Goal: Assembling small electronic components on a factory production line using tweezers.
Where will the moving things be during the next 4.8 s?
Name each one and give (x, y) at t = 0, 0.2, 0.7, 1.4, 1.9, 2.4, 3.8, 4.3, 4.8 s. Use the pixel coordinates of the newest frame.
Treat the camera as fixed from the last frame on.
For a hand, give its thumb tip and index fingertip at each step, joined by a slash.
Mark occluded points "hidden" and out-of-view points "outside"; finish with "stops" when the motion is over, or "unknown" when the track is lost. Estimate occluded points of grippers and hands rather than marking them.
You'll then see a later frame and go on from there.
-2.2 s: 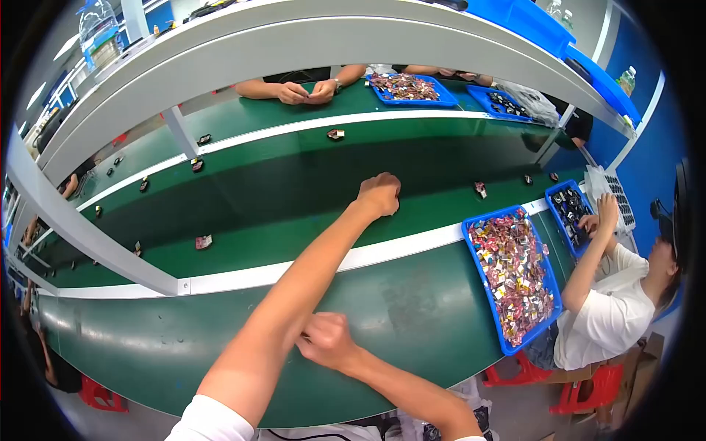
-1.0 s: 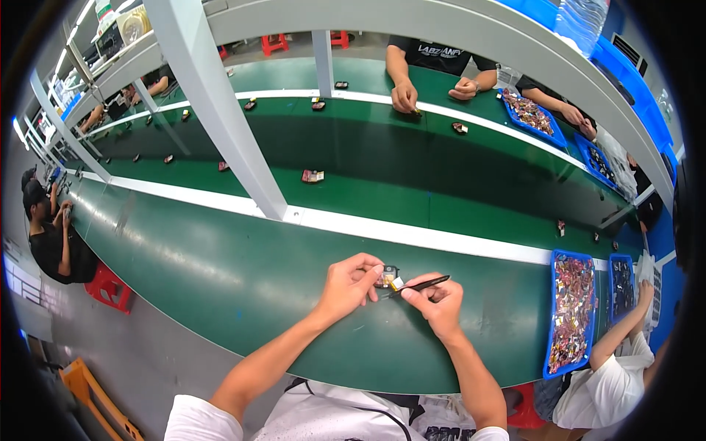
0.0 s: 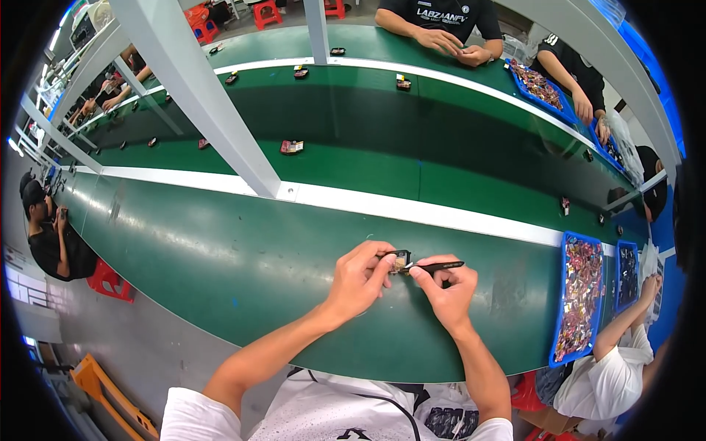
black tweezers: (435, 267) (436, 263) (434, 265) (437, 273) (435, 275) (434, 271) (428, 281) (419, 287) (415, 272)
small black electronic module: (399, 262) (401, 265) (400, 265) (401, 263) (400, 264) (398, 263) (398, 268) (394, 269) (369, 224)
left hand: (392, 258)/(393, 252) (392, 261)/(395, 253) (393, 260)/(395, 254) (390, 258)/(394, 254) (388, 255)/(394, 253) (386, 254)/(391, 254) (392, 266)/(395, 255) (387, 264)/(390, 256) (369, 218)/(372, 214)
right hand: (415, 269)/(421, 263) (419, 266)/(423, 262) (416, 268)/(420, 264) (414, 271)/(419, 266) (412, 272)/(419, 268) (413, 272)/(420, 266) (407, 278)/(412, 277) (402, 281)/(404, 280) (402, 268)/(410, 266)

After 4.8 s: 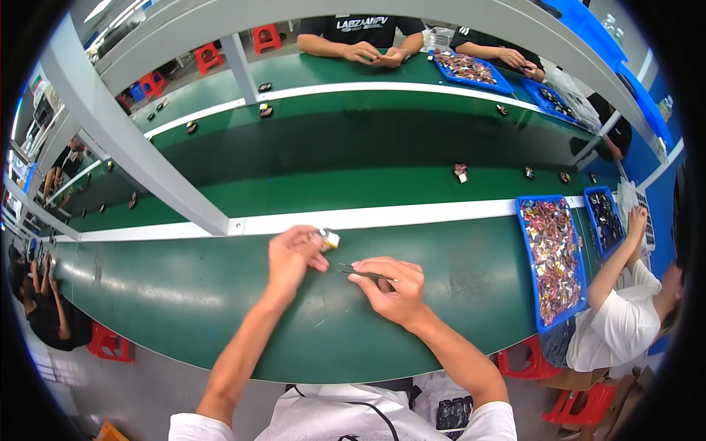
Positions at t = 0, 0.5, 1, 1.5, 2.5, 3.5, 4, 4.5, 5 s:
black tweezers: (368, 275) (361, 272) (349, 277) (357, 270) (392, 252) (392, 251) (392, 252) (393, 254) (397, 257)
small black electronic module: (328, 239) (287, 174) (256, 177) stops
small black electronic module: (460, 172) (460, 172) (455, 170) (442, 171) (345, 251) (348, 252) stops
left hand: (318, 234)/(321, 230) (300, 138)/(292, 132) (446, 161)/(441, 156) (425, 162)/(417, 163) (344, 247)/(346, 244) (348, 250)/(350, 246) (347, 250)/(350, 246) (347, 251)/(355, 246) (349, 253)/(358, 242)
right hand: (355, 274)/(360, 270) (351, 269)/(356, 266) (349, 274)/(355, 275) (348, 271)/(353, 269) (373, 256)/(378, 252) (375, 256)/(379, 251) unknown

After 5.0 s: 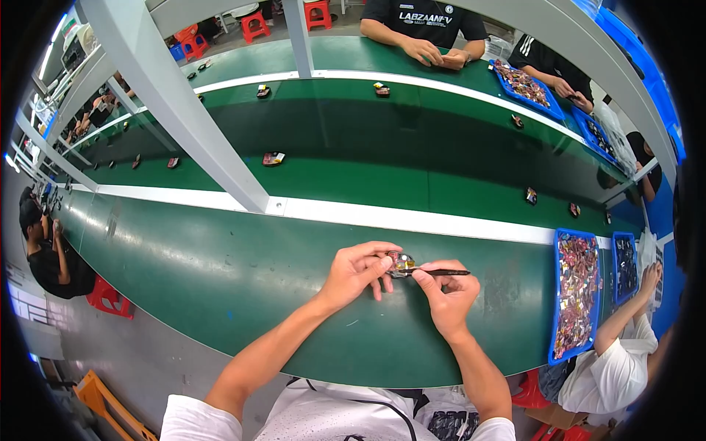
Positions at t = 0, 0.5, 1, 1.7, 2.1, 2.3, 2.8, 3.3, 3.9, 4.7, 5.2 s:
black tweezers: (438, 272) (434, 278) (434, 282) (435, 277) (428, 280) (427, 281) (420, 288) (410, 285) (412, 269) (406, 270) (404, 268)
small black electronic module: (402, 266) (402, 263) (402, 262) (400, 263) (400, 264) (399, 266) (396, 267) (392, 269) (327, 163) (297, 159) (297, 159)
small black electronic module: (531, 195) (531, 195) (531, 195) (531, 195) (531, 195) (531, 195) (531, 195) (531, 195) (531, 195) (457, 184) (439, 189)
left hand: (389, 260)/(399, 249) (389, 259)/(398, 247) (389, 259)/(398, 246) (387, 258)/(396, 248) (386, 258)/(395, 248) (387, 260)/(396, 248) (391, 268)/(395, 253) (386, 266)/(391, 256) (329, 141)/(314, 138) (468, 181)/(465, 173) (447, 185)/(446, 185)
right hand: (418, 271)/(424, 267) (415, 273)/(421, 270) (412, 276)/(419, 273) (416, 273)/(422, 268) (409, 278)/(415, 272) (409, 279)/(415, 274) (403, 283)/(405, 281) (398, 282)/(401, 282) (401, 266)/(409, 265) (395, 267)/(403, 266) (391, 268)/(400, 265)

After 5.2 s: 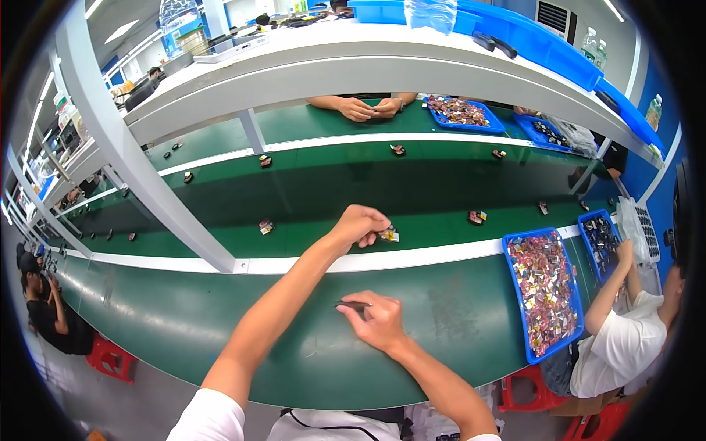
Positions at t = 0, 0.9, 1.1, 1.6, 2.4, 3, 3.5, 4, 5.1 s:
black tweezers: (354, 304) (377, 301) (378, 300) (376, 303) (375, 301) (375, 311) (374, 314) (372, 314) (368, 317)
small black electronic module: (387, 233) (327, 301) (326, 299) (325, 299) (329, 300) stops
left hand: (386, 226)/(387, 227) (336, 302)/(341, 296) (336, 301)/(340, 296) (336, 302)/(340, 295) (337, 304)/(342, 298) stops
right hand: (342, 306)/(350, 302) (361, 306)/(365, 301) (361, 305)/(366, 301) (359, 306)/(364, 301) (358, 307)/(361, 303) (355, 313)/(359, 308) (355, 316)/(358, 312) (355, 317)/(358, 312) (349, 320)/(353, 313)

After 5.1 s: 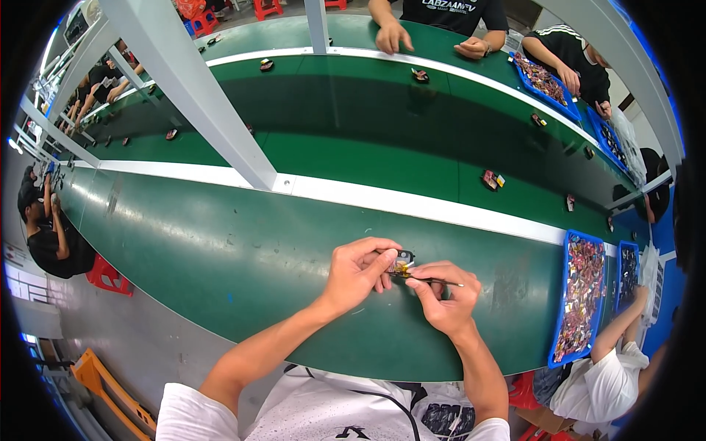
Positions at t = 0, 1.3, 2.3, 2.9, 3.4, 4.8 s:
black tweezers: (434, 280) (435, 282) (422, 276) (423, 259) (424, 258) (440, 263)
small black electronic module: (402, 263) (404, 264) (397, 255) (348, 146) (315, 141) (315, 141)
small black electronic module: (492, 180) (492, 180) (492, 180) (492, 180) (449, 173) (407, 252)
left hand: (392, 252)/(399, 250) (396, 259)/(402, 248) (390, 247)/(392, 237) (369, 118)/(357, 114) (433, 159)/(424, 161) (395, 253)/(399, 243)
right hand: (410, 278)/(419, 272) (412, 277)/(419, 275) (409, 271)/(415, 267) (412, 256)/(422, 254) (413, 256)/(422, 253) (420, 262)/(428, 259)

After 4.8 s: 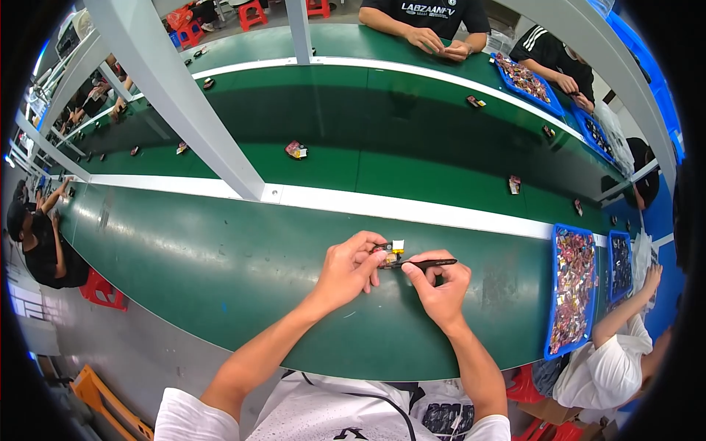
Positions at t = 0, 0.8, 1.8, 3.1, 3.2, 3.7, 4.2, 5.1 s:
black tweezers: (427, 263) (431, 258) (433, 269) (424, 275) (422, 275) (426, 278) (415, 291) (403, 274)
small black electronic module: (392, 254) (395, 257) (393, 261) (390, 260) (392, 261) (394, 264) (390, 266) (333, 153)
left hand: (382, 255)/(385, 245) (385, 259)/(390, 244) (382, 253)/(393, 248) (379, 251)/(390, 246) (380, 252)/(391, 247) (383, 254)/(392, 249) (386, 261)/(392, 253) (429, 148)/(431, 143)
right hand: (407, 263)/(414, 259) (412, 260)/(416, 256) (409, 267)/(416, 264) (403, 274)/(410, 267) (402, 275)/(408, 268) (402, 276)/(409, 273) (396, 280)/(398, 281) (392, 268)/(399, 268)

